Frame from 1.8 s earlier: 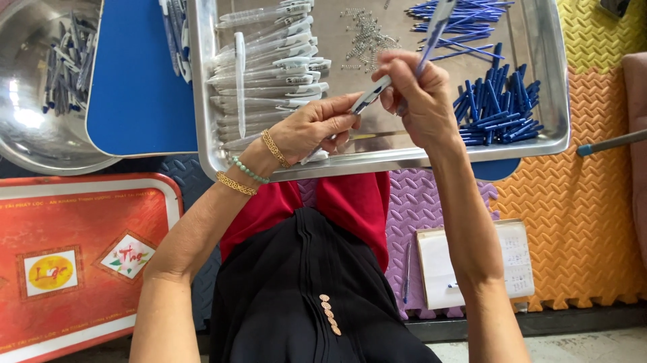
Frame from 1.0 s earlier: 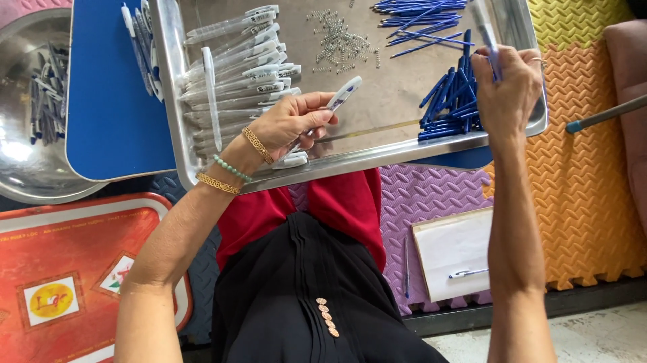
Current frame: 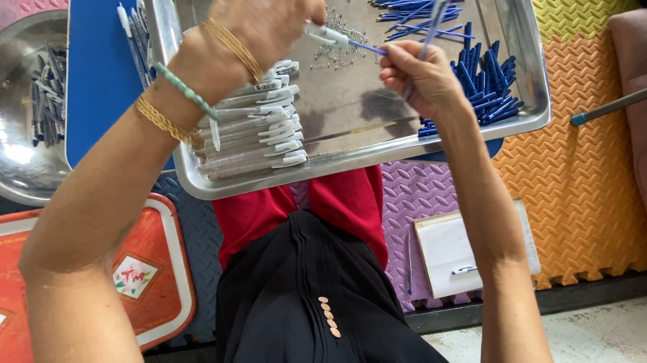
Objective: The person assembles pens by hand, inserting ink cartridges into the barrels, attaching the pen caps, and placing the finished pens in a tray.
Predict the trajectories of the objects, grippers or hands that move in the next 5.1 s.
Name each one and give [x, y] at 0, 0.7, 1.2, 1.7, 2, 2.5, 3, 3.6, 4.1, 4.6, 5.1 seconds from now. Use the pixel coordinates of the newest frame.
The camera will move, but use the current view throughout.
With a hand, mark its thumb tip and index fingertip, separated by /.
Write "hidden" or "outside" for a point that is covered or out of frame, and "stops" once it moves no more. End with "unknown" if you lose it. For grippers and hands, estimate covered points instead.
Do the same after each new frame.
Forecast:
white and blue retractable pen: [427, 42] [453, 18] [432, 15] [400, 24] [403, 26] [405, 37] [409, 43] [469, 34] [382, 75] [384, 75] [384, 87]
clear pen barrel with white clip: [308, 28] [356, 47] [310, 17] [207, 47] [220, 20] hidden hidden hidden hidden hidden hidden
clear pen barrel with white clip: [214, 126] [214, 126] [214, 126] [214, 126] [140, 85] hidden hidden hidden hidden hidden hidden
clear pen barrel with white clip: hidden hidden hidden hidden hidden hidden hidden [227, 71] [292, 97] [304, 102] [305, 106]
thin blue ink cartridge: [372, 48] [386, 49] hidden hidden hidden hidden hidden hidden hidden hidden hidden
dark blue pen plunger: hidden hidden hidden hidden hidden hidden hidden hidden [301, 30] [315, 39] [321, 41]
left hand: [305, 35]/[308, 32] [351, 59]/[342, 55] [311, 36]/[314, 25] [221, 78]/[194, 55] [217, 48]/[217, 33] [225, 40]/[240, 38] [145, 43]/[134, 50] [223, 73]/[231, 43] [291, 95]/[307, 74] [303, 103]/[317, 80] [299, 105]/[321, 86]
right hand: [388, 52]/[382, 53] [411, 40]/[403, 44] [447, 23]/[437, 11] [413, 27]/[402, 22] [410, 33]/[400, 26] [408, 46]/[399, 38] [407, 43]/[401, 41] [448, 33]/[403, 53] [328, 77]/[336, 73] [330, 82]/[336, 76] [328, 83]/[334, 79]

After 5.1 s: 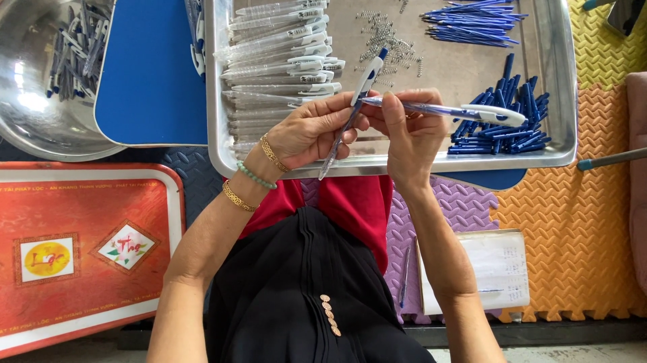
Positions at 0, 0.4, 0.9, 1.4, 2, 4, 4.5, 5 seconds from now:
white and blue retractable pen: [443, 110] [446, 113] [474, 106] [441, 26] [520, 29] [562, 74] [532, 96] [496, 97]
clear pen barrel with white clip: [353, 113] [355, 113] [355, 117] [358, 105] [351, 117] [299, 10] hidden hidden
dark blue pen plunger: [383, 53] [385, 57] [398, 70] [399, 53] [472, 41] hidden hidden hidden
left hand: [348, 111]/[372, 97] [352, 116]/[366, 93] [356, 117]/[370, 96] [360, 110]/[375, 88] [352, 124]/[366, 102] [290, 21]/[294, 15] [189, 12]/[176, 7] unknown
right hand: [389, 96]/[393, 93] [381, 100]/[387, 96] [421, 90]/[401, 95] [412, 32]/[398, 55] [502, 23]/[489, 32] [537, 66]/[502, 81] [494, 83]/[469, 102] [453, 89]/[436, 106]

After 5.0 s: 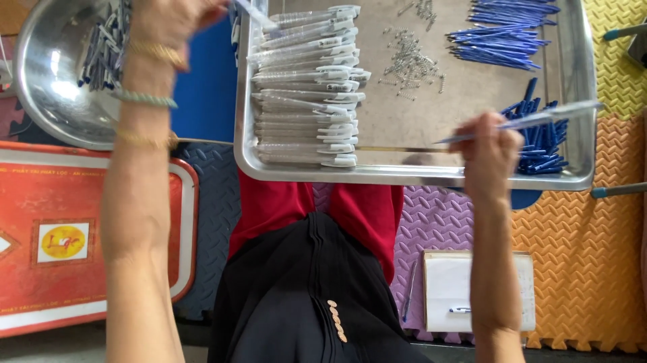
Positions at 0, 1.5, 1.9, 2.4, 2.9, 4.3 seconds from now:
white and blue retractable pen: [521, 122] [466, 122] [423, 178] [481, 72] [582, 78] hidden
clear pen barrel with white clip: hidden [374, 123] [377, 121] [381, 124] [371, 125] [312, 80]
dark blue pen plunger: hidden [409, 75] [411, 71] [478, 87] [538, 101] hidden
thin blue ink cartridge: hidden hidden hidden hidden [445, 89] [463, 57]
right hand: [477, 110]/[459, 126] [406, 111]/[411, 105] [388, 118]/[392, 120] [436, 80]/[426, 89] [559, 81]/[544, 105] [515, 33]/[490, 61]

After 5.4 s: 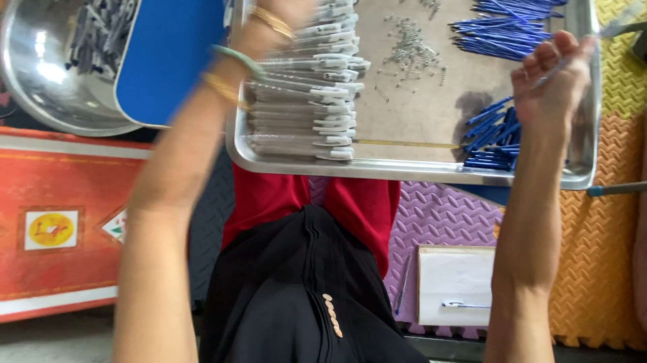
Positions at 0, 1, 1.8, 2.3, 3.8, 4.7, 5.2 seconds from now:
white and blue retractable pen: [576, 55] [363, 84] [449, 69] [419, 75] [449, 159] [497, 38] [538, 75]
clear pen barrel with white clip: hidden [208, 19] [347, 84] [371, 141] [375, 123] [362, 127] [363, 116]
dark blue pen plunger: hidden [212, 60] hidden hidden [408, 71] [449, 58] hidden
left hand: [304, 39]/[300, 38] [214, 6]/[210, 2] [340, 107]/[356, 79] [372, 148]/[397, 121] [384, 124]/[394, 103] [374, 132]/[393, 98] [376, 123]/[397, 95]
right hand: [569, 48]/[553, 38] [369, 110]/[380, 103] [411, 89]/[399, 85] [415, 96]/[410, 116] [392, 119]/[399, 119] [483, 26]/[464, 48] [520, 84]/[521, 106]

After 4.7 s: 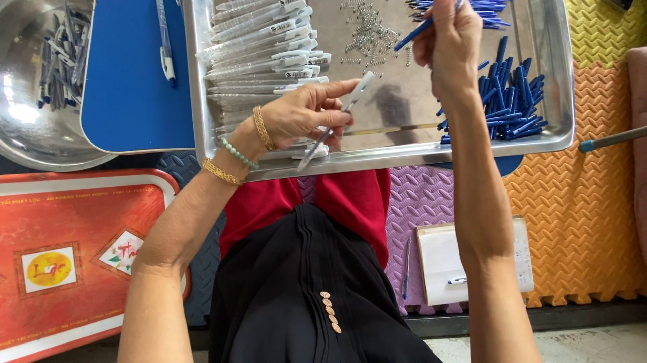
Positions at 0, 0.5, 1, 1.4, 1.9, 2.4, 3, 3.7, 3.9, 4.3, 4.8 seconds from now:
white and blue retractable pen: [459, 6] [510, 38] [431, 49] [477, 36] [478, 31] [494, 16] [530, 40] [354, 89] [401, 67] [453, 82] [425, 114]
clear pen barrel with white clip: [337, 119] [337, 108] [372, 52] [345, 14] [384, 49] [350, 34] hidden hidden hidden hidden hidden
clear pen barrel with white clip: [164, 35] [164, 35] [164, 35] [164, 35] [164, 35] [164, 35] [164, 35] [256, 47] [294, 80] [313, 111] [330, 113]
thin blue ink cartridge: hidden hidden hidden [404, 45] [426, 48] hidden hidden hidden hidden hidden hidden
dark blue pen plunger: [172, 83] [172, 83] [172, 83] [172, 83] [172, 83] [172, 83] hidden hidden hidden [368, 67] [356, 56]
left hand: [348, 122]/[364, 85] [350, 113]/[368, 81] [354, 31]/[351, 37] [346, 23]/[345, 26] [373, 55]/[378, 45] [345, 46]/[352, 40] [166, 20]/[153, 19] [287, 64]/[277, 51] [274, 66]/[255, 30] [328, 117]/[340, 90] [338, 117]/[351, 92]
right hand: outside/[428, 22] [493, 50]/[497, 72] [403, 38]/[383, 47] [430, 51]/[425, 54] [439, 37]/[433, 46] [489, 6]/outside [509, 28]/[473, 46] [325, 100]/[326, 66] [368, 84]/[358, 81] [412, 67]/[381, 70] [363, 101]/[369, 95]

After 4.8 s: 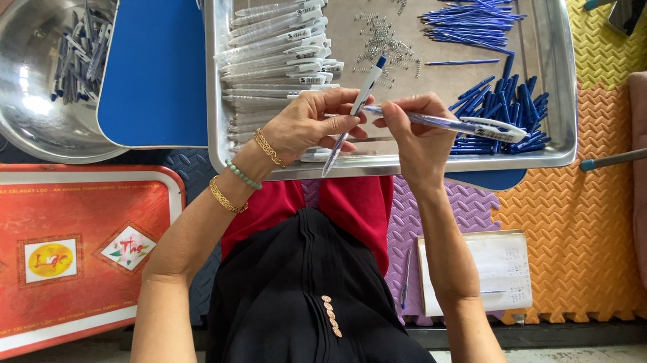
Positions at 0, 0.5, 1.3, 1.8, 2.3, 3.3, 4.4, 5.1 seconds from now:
white and blue retractable pen: [445, 122] [437, 139] [436, 31] [431, 44] [477, 40] [470, 48] hidden [528, 38]
clear pen barrel with white clip: [354, 116] [353, 119] [361, 113] [358, 110] [348, 108] [358, 78] [372, 46] hidden
dark blue pen plunger: [381, 63] [379, 65] [390, 68] [397, 69] [415, 76] hidden hidden hidden
left hand: [358, 121]/[372, 97] [360, 122]/[368, 96] [374, 111]/[388, 81] [361, 117]/[377, 87] [352, 115]/[372, 90] [357, 86]/[374, 83] [372, 57]/[364, 49] [205, 42]/[196, 13]
right hand: [384, 106]/[390, 101] [371, 111]/[381, 115] [407, 38]/[400, 63] [402, 55]/[403, 84] [439, 52]/[432, 87] [449, 46]/[435, 52] [502, 13]/[487, 27] [514, 32]/[487, 48]

